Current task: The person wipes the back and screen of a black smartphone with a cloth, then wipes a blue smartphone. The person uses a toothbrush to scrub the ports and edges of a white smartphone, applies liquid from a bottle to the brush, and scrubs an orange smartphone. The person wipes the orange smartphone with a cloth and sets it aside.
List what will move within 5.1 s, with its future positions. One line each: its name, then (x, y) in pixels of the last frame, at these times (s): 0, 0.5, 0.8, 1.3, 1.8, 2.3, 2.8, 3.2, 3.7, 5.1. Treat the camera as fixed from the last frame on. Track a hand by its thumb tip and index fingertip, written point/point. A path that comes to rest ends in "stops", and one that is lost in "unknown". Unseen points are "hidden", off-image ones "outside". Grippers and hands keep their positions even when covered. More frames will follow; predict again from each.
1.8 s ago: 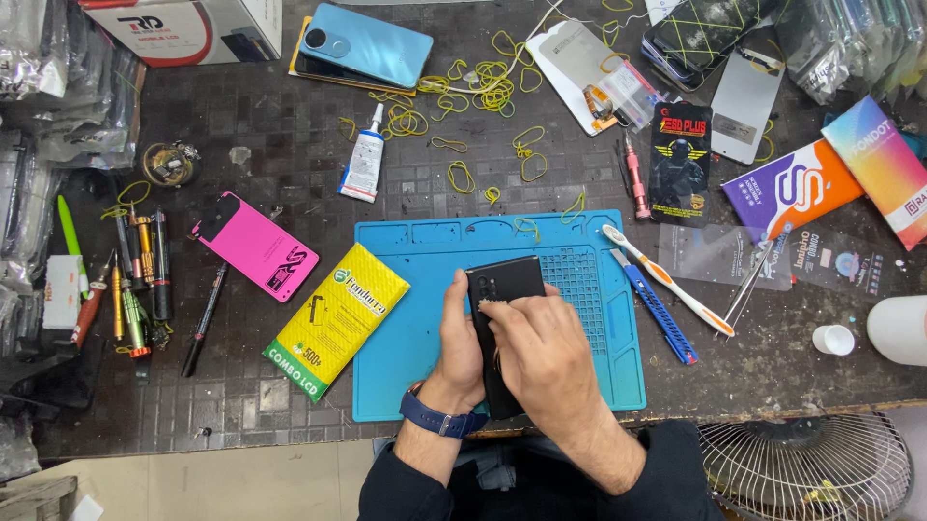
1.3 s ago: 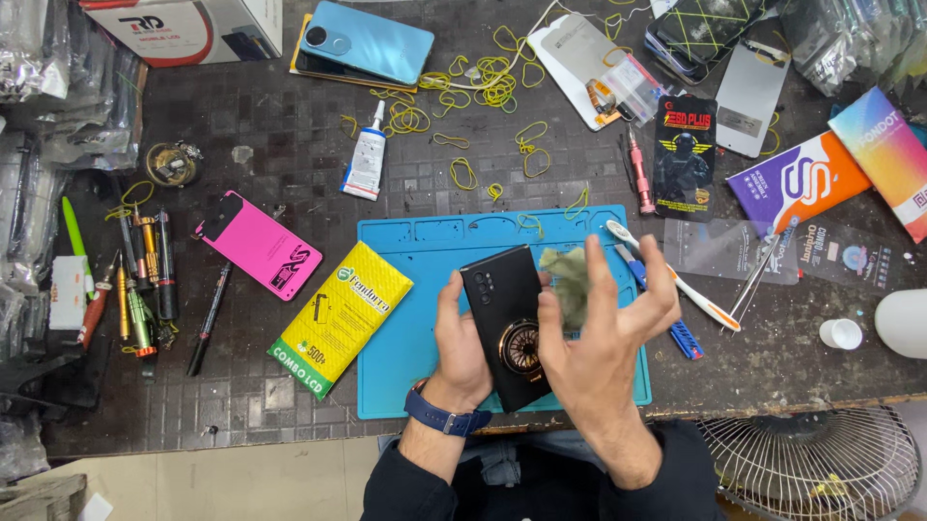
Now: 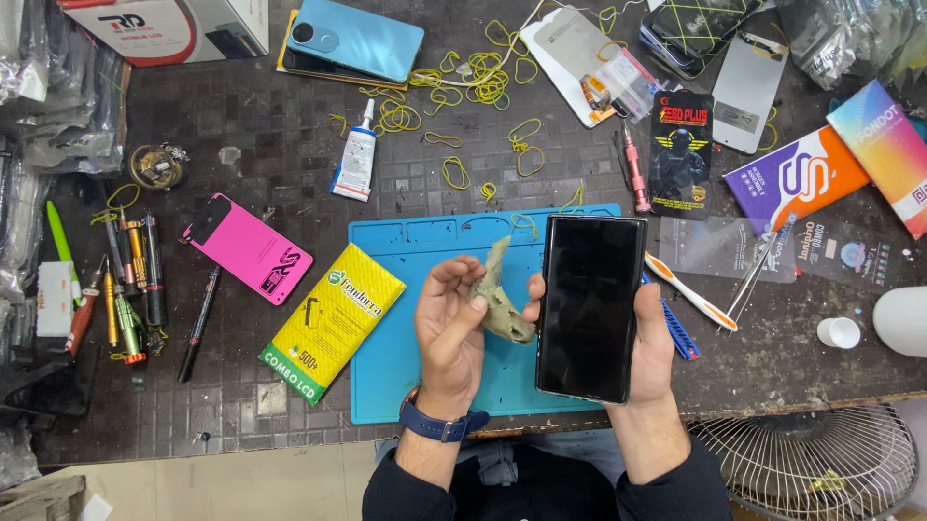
black smartphone with gold emblem: (589, 308) (597, 315) (584, 322) (578, 322) (572, 319) (555, 325) (571, 321) (561, 301) (517, 296) (238, 196)
olive green cloth: (500, 300) (488, 303) (490, 304) (490, 303) (492, 305) (488, 305) (499, 313) hidden hidden (516, 322)
left hand: (478, 303)/(465, 265) (440, 292)/(441, 271) (438, 295)/(442, 279) (439, 296)/(446, 281) (442, 298)/(450, 282) (461, 302)/(469, 281) (467, 302)/(481, 284) (514, 290)/(530, 262) (505, 287)/(518, 263) (283, 162)/(294, 172)
right hand: (659, 285)/(562, 250) (672, 296)/(565, 261) (660, 302)/(547, 275) (652, 299)/(536, 287) (642, 295)/(535, 283) (617, 295)/(537, 279) (617, 305)/(529, 285) (591, 282)/(581, 248) (555, 285)/(530, 256) (504, 341)/(511, 320)

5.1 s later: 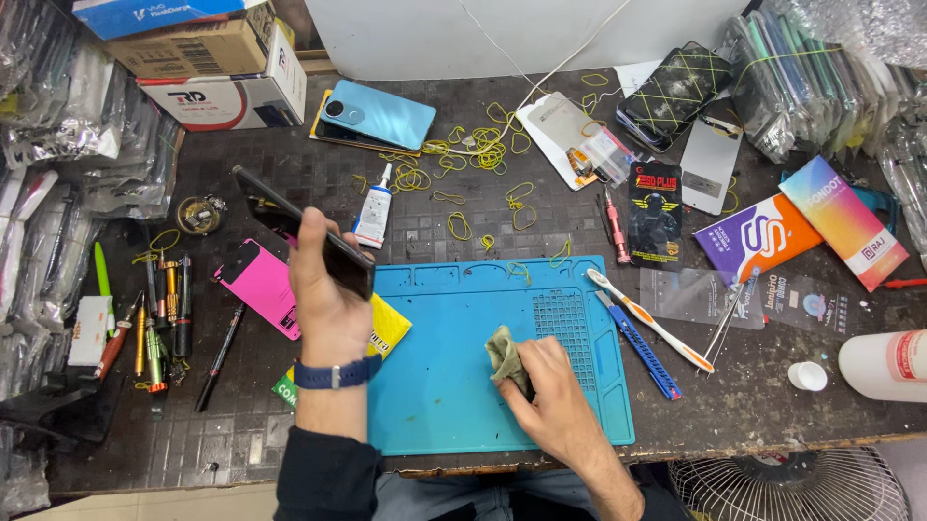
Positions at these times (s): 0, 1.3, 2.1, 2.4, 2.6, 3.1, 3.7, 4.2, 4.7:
black smartphone with gold emblem: (301, 232) (268, 138) (255, 134) (242, 140) (267, 137) stops
left hand: (309, 218)/(316, 226) (233, 128)/(224, 139) (228, 109)/(226, 147) (251, 116)/(235, 145) (265, 110)/(215, 122) (373, 146)/(392, 88) (371, 148)/(409, 93) (375, 177)/(392, 103) (370, 173)/(384, 94)

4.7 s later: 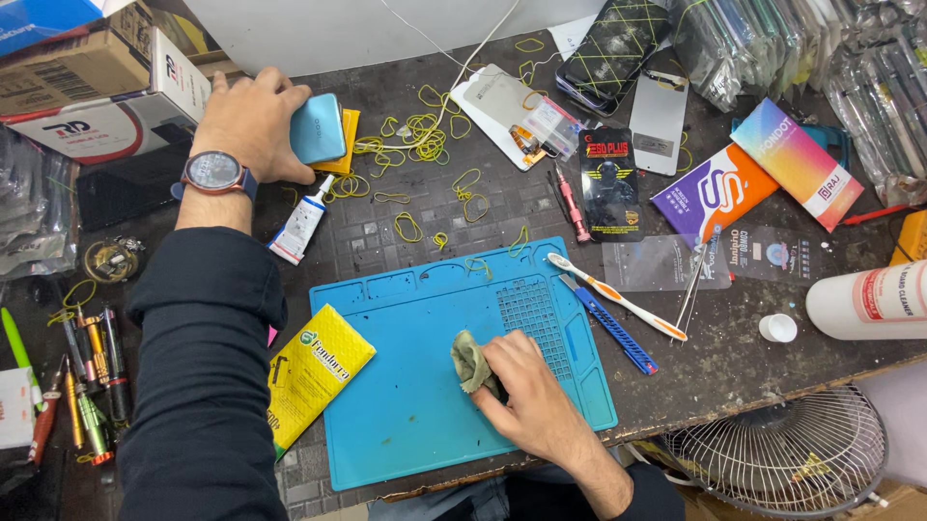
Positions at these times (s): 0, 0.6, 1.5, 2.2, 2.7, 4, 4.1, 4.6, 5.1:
olive green cloth: (472, 363) (469, 367) (469, 367) (469, 367) (469, 367) (469, 367) (469, 367) (600, 259) (638, 182)
light blue smartphone: (298, 130) (260, 117) (373, 230) (406, 220) (308, 110) (275, 119) stops
white-edged smartphone with dark screen: hidden (307, 109) (443, 229) (563, 237) (551, 328) (477, 418) (456, 419) (458, 400) (457, 399)
flat orange-yellow pack: (342, 148) (342, 148) hidden (454, 221) (353, 114) (307, 117) stops
left hand: (304, 183)/(304, 92) (286, 170)/(269, 73) (355, 265)/(398, 180) (389, 254)/(427, 189) (304, 159)/(316, 74) (479, 416)/(461, 350) (476, 405)/(454, 349) (505, 402)/(474, 343) (502, 407)/(478, 338)
right hand: (474, 390)/(478, 368) (465, 337)/(492, 279) (444, 191)/(410, 184) (633, 246)/(581, 212) (621, 332)/(567, 300) (531, 380)/(507, 347) (504, 390)/(506, 345) (620, 295)/(653, 263) (614, 299)/(623, 287)

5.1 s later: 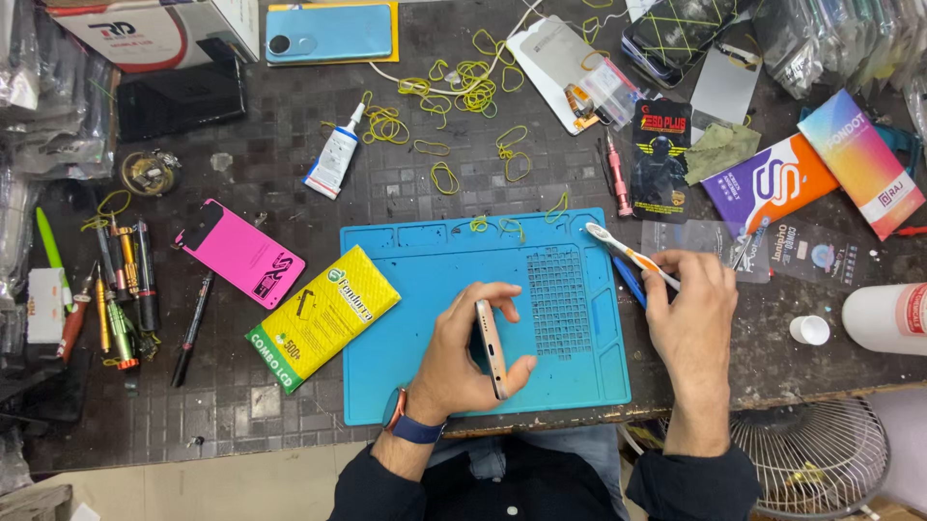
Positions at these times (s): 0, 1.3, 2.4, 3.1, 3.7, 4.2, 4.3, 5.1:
white-edged smartphone with dark screen: (488, 349) (511, 369) (512, 384) stops
orange and white toothbrush: (646, 265) (594, 373) (602, 408) (577, 417) (563, 427) (600, 421) (586, 412) (572, 415)
left hand: (531, 362)/(517, 291) (522, 372)/(542, 288) (522, 396)/(546, 340) (522, 402)/(542, 345) (523, 404)/(546, 344) (473, 423)/(546, 344) (505, 406)/(533, 353) (514, 409)/(543, 344)
right hand: (654, 271)/(665, 260) (595, 387)/(585, 351) (601, 428)/(606, 397) (580, 449)/(572, 414) (580, 452)/(575, 422) (605, 442)/(615, 412) (595, 443)/(597, 411) (590, 451)/(586, 416)

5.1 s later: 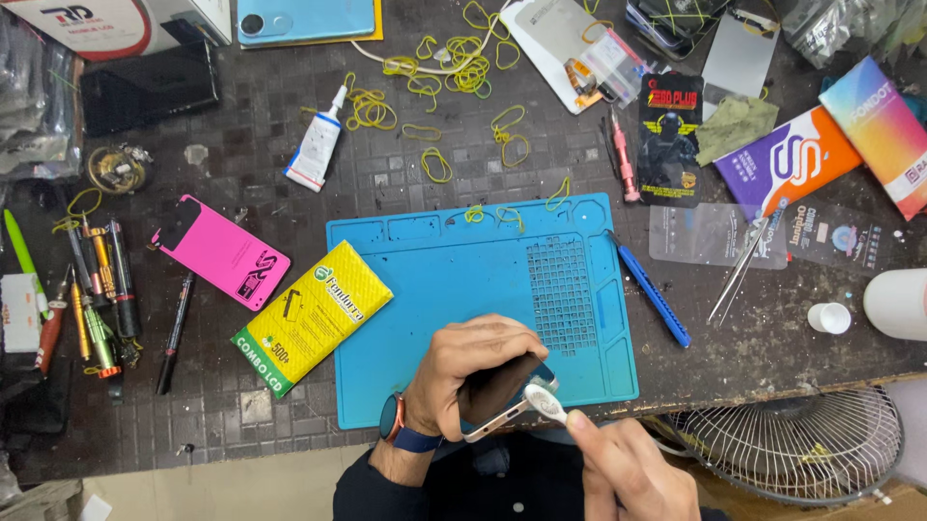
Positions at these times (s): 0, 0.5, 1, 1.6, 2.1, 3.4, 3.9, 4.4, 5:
white-edged smartphone with dark screen: (504, 395) (507, 396) (496, 330) (487, 325) (485, 324) (470, 336) stops
orange and white toothbrush: (574, 423) (638, 428) (657, 380) (600, 371) (591, 365) (510, 405) (520, 410) (524, 415) (530, 419)
white plastic cleaner bottle: (898, 305) (898, 305) (898, 305) (898, 305) (898, 305) (918, 300) (874, 295) (749, 260) (755, 270)
left hand: (512, 419)/(542, 346) (526, 411)/(539, 352) (535, 356)/(486, 286) (524, 360)/(478, 281) (530, 361)/(476, 280) (526, 385)/(539, 379) (537, 388)/(549, 388) (549, 397)/(554, 400) (557, 408)/(558, 411)
right hand: (593, 454)/(588, 420) (637, 444)/(660, 411) (671, 393)/(653, 363) (614, 372)/(597, 356) (604, 369)/(592, 345) (926, 291)/outside (799, 289)/(923, 293) (662, 283)/(639, 319) (630, 330)/(627, 350)

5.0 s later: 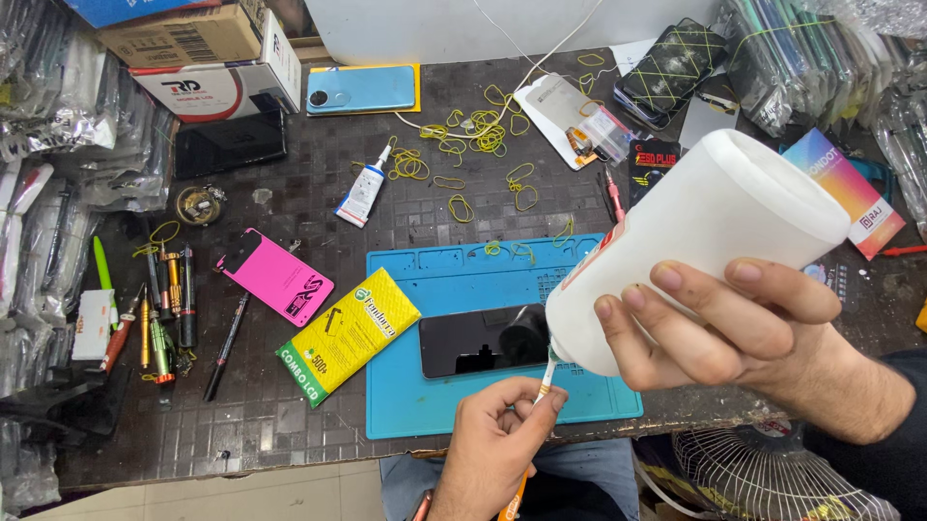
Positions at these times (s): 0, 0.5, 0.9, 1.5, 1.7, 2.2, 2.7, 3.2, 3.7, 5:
white plastic cleaner bottle: (698, 256) (695, 257) (698, 256) (688, 255) (691, 254) (703, 246) (697, 249) (693, 244) (700, 240) (908, 342)
right hand: (612, 308)/(607, 310) (616, 316)/(616, 319) (618, 318)/(621, 319) (613, 299)/(598, 309) (617, 296)/(581, 293) (612, 306)/(588, 283) (610, 310)/(599, 280) (609, 302)/(604, 289) (608, 297)/(603, 288) (906, 323)/(917, 309)

